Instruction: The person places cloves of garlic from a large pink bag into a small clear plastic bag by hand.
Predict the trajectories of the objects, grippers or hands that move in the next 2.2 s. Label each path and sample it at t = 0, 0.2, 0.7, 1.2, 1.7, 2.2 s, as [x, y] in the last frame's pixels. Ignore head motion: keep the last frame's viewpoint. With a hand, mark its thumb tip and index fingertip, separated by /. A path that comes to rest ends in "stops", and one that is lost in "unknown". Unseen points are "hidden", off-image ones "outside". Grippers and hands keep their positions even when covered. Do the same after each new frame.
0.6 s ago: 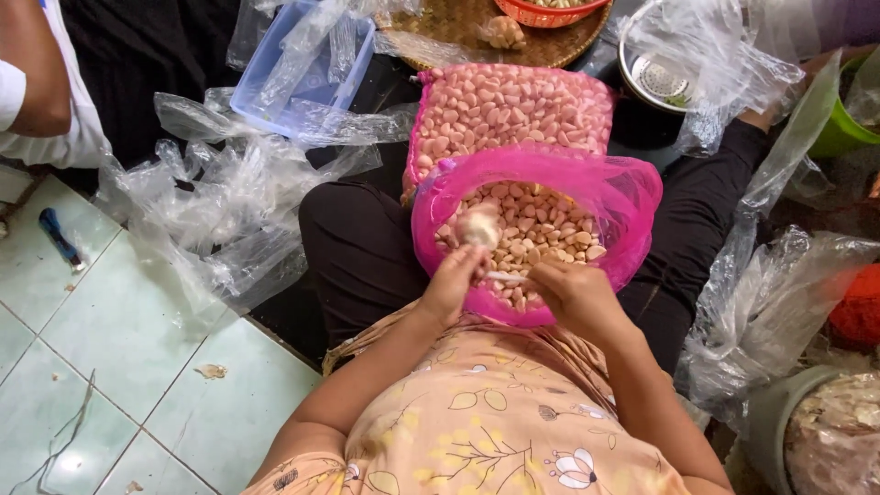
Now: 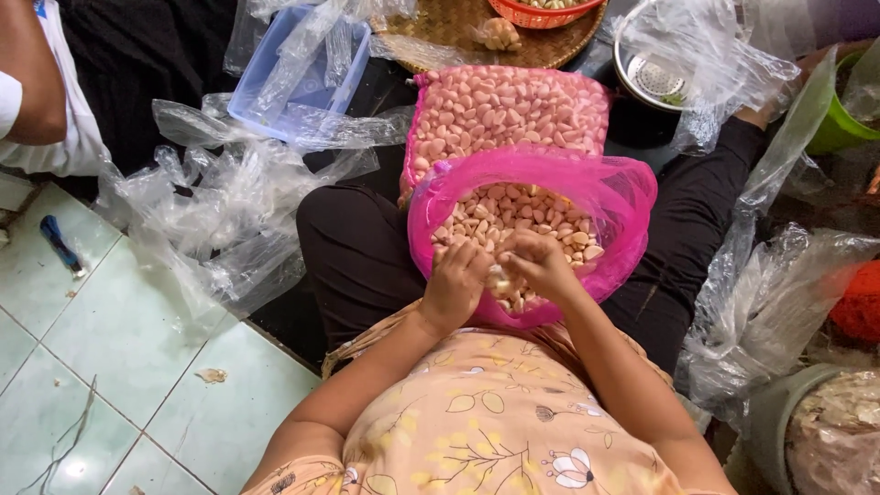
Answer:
right hand: [502, 260]/[499, 258] [488, 253]/[485, 251] [480, 260]/[487, 257] [493, 279]/[491, 259] [500, 271]/[516, 247] [495, 258]/[505, 248]

